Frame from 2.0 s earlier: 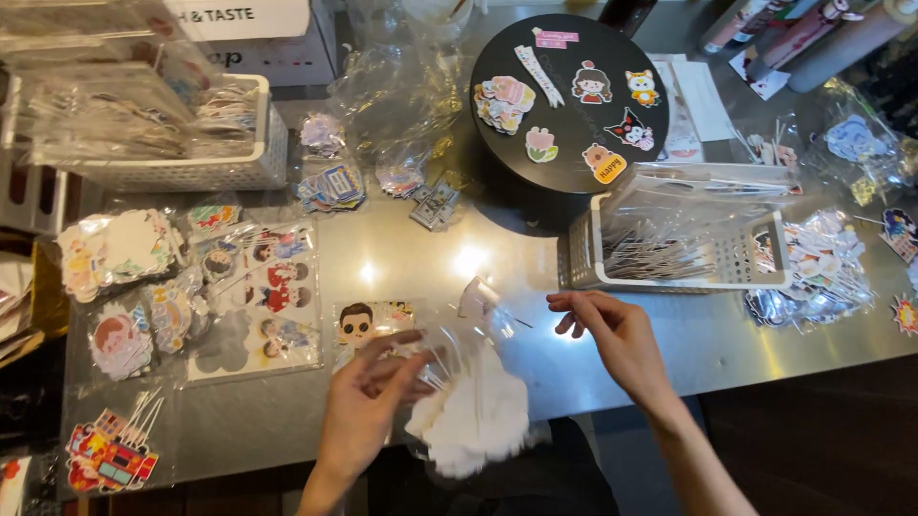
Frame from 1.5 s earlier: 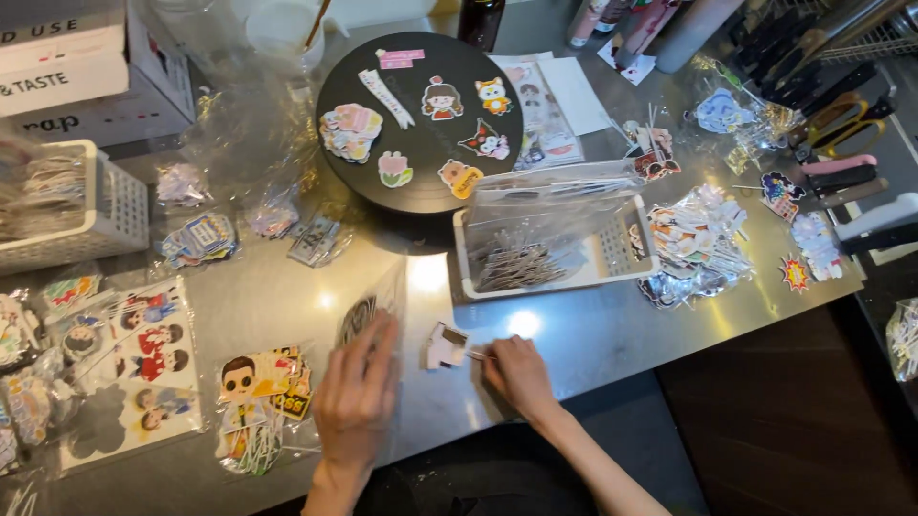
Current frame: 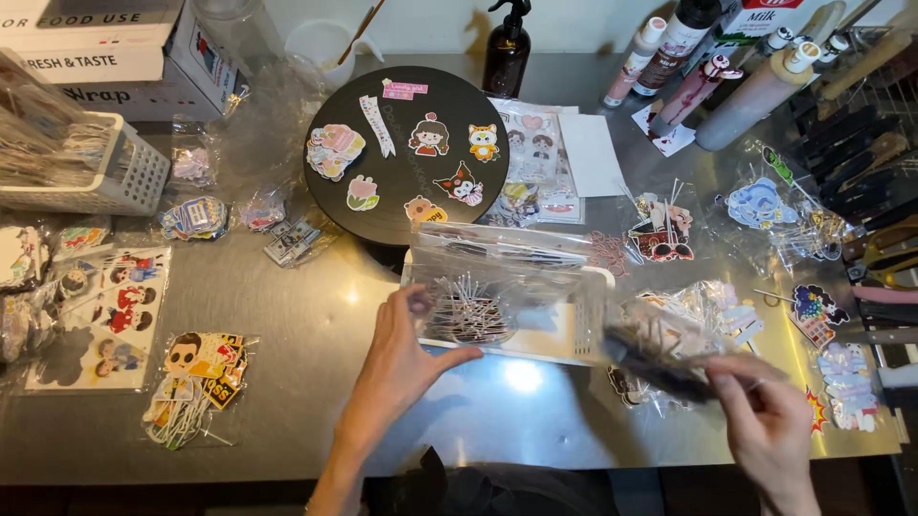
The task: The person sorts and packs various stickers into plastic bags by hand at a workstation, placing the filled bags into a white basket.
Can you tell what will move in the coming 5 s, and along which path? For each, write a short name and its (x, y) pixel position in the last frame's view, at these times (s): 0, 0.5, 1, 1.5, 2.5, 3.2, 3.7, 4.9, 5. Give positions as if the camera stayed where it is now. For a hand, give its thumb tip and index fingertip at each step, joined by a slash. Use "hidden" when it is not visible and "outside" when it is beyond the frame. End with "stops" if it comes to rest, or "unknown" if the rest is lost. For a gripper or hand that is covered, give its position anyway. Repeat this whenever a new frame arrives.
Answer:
clear bag of black toppers with white backs: (667, 351) (567, 287) (458, 305) (451, 282) (211, 391) (172, 375) (185, 371) outside outside
left hand: (484, 357)/(438, 293) (453, 352)/(465, 330) (445, 347)/(442, 316) (419, 263)/(412, 252) (139, 375)/(145, 348) (105, 352)/(156, 387) (99, 359)/(112, 357) outside outside
right hand: (709, 368)/(690, 366) (623, 279)/(609, 278) (499, 309)/(483, 302) (493, 319)/(500, 320) (275, 358)/(274, 354) (193, 366)/(192, 356) (237, 352)/(261, 345) outside outside

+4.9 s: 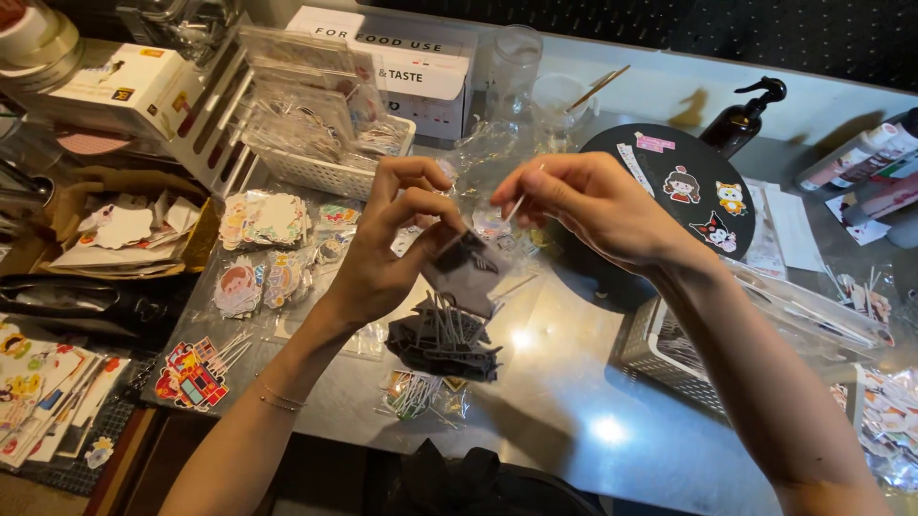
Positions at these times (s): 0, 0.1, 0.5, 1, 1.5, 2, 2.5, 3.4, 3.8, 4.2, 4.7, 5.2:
clear bag of black toppers with white backs: (443, 333) (437, 352) (453, 357) (439, 362) (449, 350) (549, 333) (542, 372) (556, 394) (658, 424) outside (724, 328) hidden
single black-and-white topper on a stick: (466, 272) (464, 284) (473, 263) (474, 324) hidden hidden hidden hidden hidden hidden hidden hidden
left hand: (457, 227)/(459, 226) (457, 224)/(461, 226) (440, 192)/(445, 196) (480, 219)/(485, 222) (490, 250)/(492, 249) (534, 334)/(518, 278) (513, 415)/(513, 423) (523, 435)/(512, 433) (687, 447)/(672, 455) (730, 412)/(729, 333) (708, 356)/(713, 349) (647, 323)/(644, 299)
right hand: (525, 179)/(501, 204) (504, 205)/(485, 232) (539, 176)/(514, 198) (482, 261)/(490, 256) (498, 293)/(482, 283) (578, 319)/(585, 307) (577, 417)/(573, 420) (556, 491)/(565, 444) (723, 476)/(711, 473) outside (756, 345)/(734, 342) outside/(857, 334)

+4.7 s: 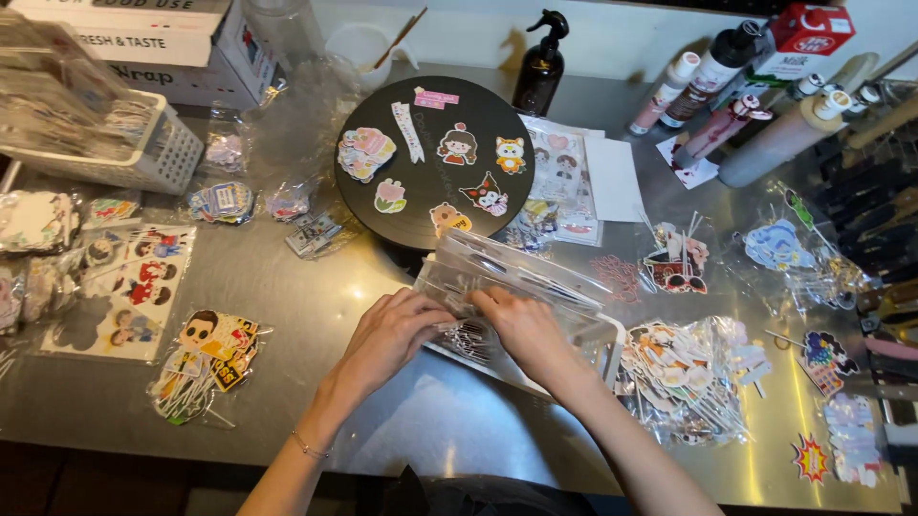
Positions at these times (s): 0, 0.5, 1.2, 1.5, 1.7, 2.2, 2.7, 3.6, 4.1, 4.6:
stack of dollar bill stickers: (314, 236) (314, 236) (301, 306) (245, 308) (228, 305) (363, 337) (296, 318) (276, 325) (256, 320) (275, 327)
small clear bag of dollar bill stickers: (320, 234) (320, 234) (330, 298) (308, 315) (309, 311) (331, 318) (290, 321) (222, 362) (234, 359) (235, 372)
left hand: (441, 334)/(450, 325) (383, 304)/(380, 278) (311, 315)/(302, 304) (247, 312)/(251, 309) (228, 311)/(240, 310) (321, 305)/(323, 282) (281, 271)/(278, 266) (174, 346)/(221, 333) (188, 336)/(230, 314) (199, 338)/(233, 321)
right hand: (500, 315)/(481, 313) (563, 325)/(533, 304) (317, 314)/(346, 307) (307, 316)/(321, 303) (294, 311)/(324, 291) (346, 323)/(354, 324) (283, 316)/(293, 310) (234, 319)/(246, 324) (239, 318)/(244, 326) (250, 317)/(259, 316)

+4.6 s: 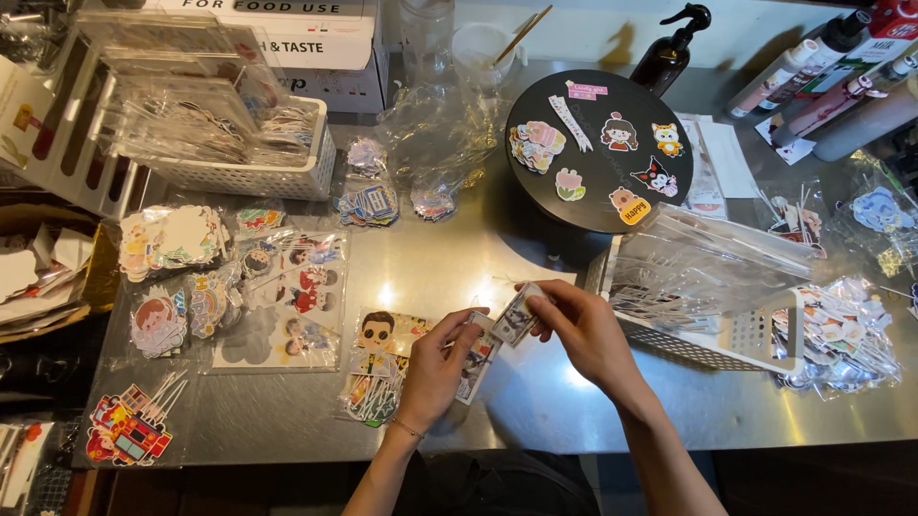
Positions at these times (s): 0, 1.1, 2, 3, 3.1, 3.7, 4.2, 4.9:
bag of yellow boss cartoon toppers: (383, 358) (383, 358) (383, 358) (394, 360) (390, 353) (601, 290) (825, 284) (531, 326)
stack of dollar bill stickers: (518, 314) (458, 341) (532, 408) (590, 380) stops
small clear bag of dollar bill stickers: (475, 363) (461, 345) (532, 403) (594, 378) stops
left hand: (476, 328)/(485, 311) (440, 313)/(449, 311) (536, 373)/(527, 351) (386, 387)/(350, 394) (383, 383)/(358, 393) (571, 388)/(571, 382) (653, 323)/(646, 299) (524, 360)/(513, 343)
right hand: (531, 302)/(522, 302) (493, 321)/(518, 257) (548, 360)/(545, 349) (510, 387)/(507, 374) (492, 384)/(489, 373) (636, 334)/(645, 317) (880, 315)/(904, 292) (583, 314)/(543, 313)

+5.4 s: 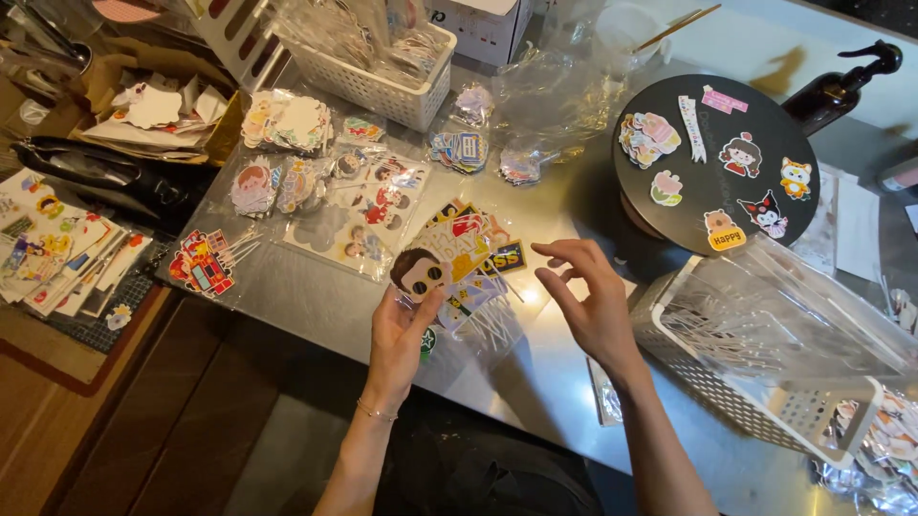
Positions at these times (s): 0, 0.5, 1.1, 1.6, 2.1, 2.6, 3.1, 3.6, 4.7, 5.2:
bag of yellow boss cartoon toppers: (459, 267) (417, 243) (481, 280) (332, 286) (356, 277) (413, 255) (413, 336) (162, 481) (424, 273) (499, 275)
green beer toppers on sticks: (426, 341) (426, 341) (426, 341) (398, 377) (505, 283) (534, 250) (448, 179) (76, 368) (443, 187) hidden
left hand: (439, 291)/(428, 259) (394, 248)/(408, 248) (504, 272)/(511, 239) (295, 223)/(287, 222) (410, 251)/(421, 270) (410, 236)/(472, 252) (434, 230)/(427, 192) (101, 342)/(126, 354) (447, 215)/(417, 203) (504, 298)/(497, 242)
right hand: (539, 273)/(540, 246) (501, 289)/(496, 294) (543, 172)/(535, 149) (401, 396)/(385, 359) (511, 288)/(496, 282) (544, 246)/(531, 247) (447, 183)/(449, 170) (102, 374)/(43, 356) (453, 207)/(438, 202) (522, 253)/(522, 256)

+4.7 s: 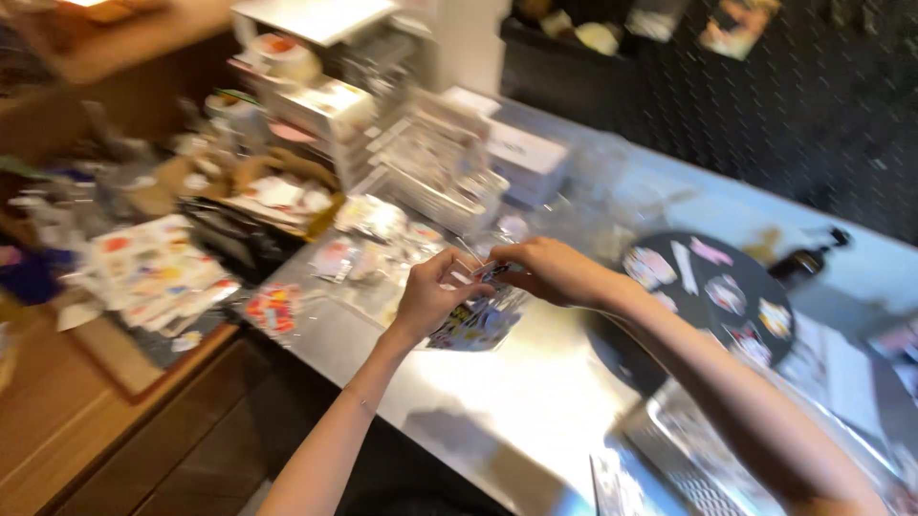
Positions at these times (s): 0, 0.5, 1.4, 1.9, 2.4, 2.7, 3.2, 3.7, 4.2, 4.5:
bag of yellow boss cartoon toppers: (473, 315) (527, 364) (274, 232) (231, 240) (345, 194) (317, 188) (101, 182) (101, 167) (105, 187) (344, 129)
left hand: (492, 289)/(472, 277) (523, 387)/(524, 336) (254, 207)/(242, 170) (187, 242)/(167, 208) (278, 162)/(276, 146) (235, 93)/(234, 48) outside (23, 136)/(14, 100) outside (233, 44)/(243, 6)
right hand: (499, 281)/(488, 277) (544, 350)/(544, 354) (267, 169)/(257, 173) (140, 177)/(125, 175) (340, 110)/(321, 78) (279, 69)/(265, 25) (121, 83)/(142, 119) (95, 83)/(92, 38) (196, 166)/(203, 160) (417, 113)/(411, 128)

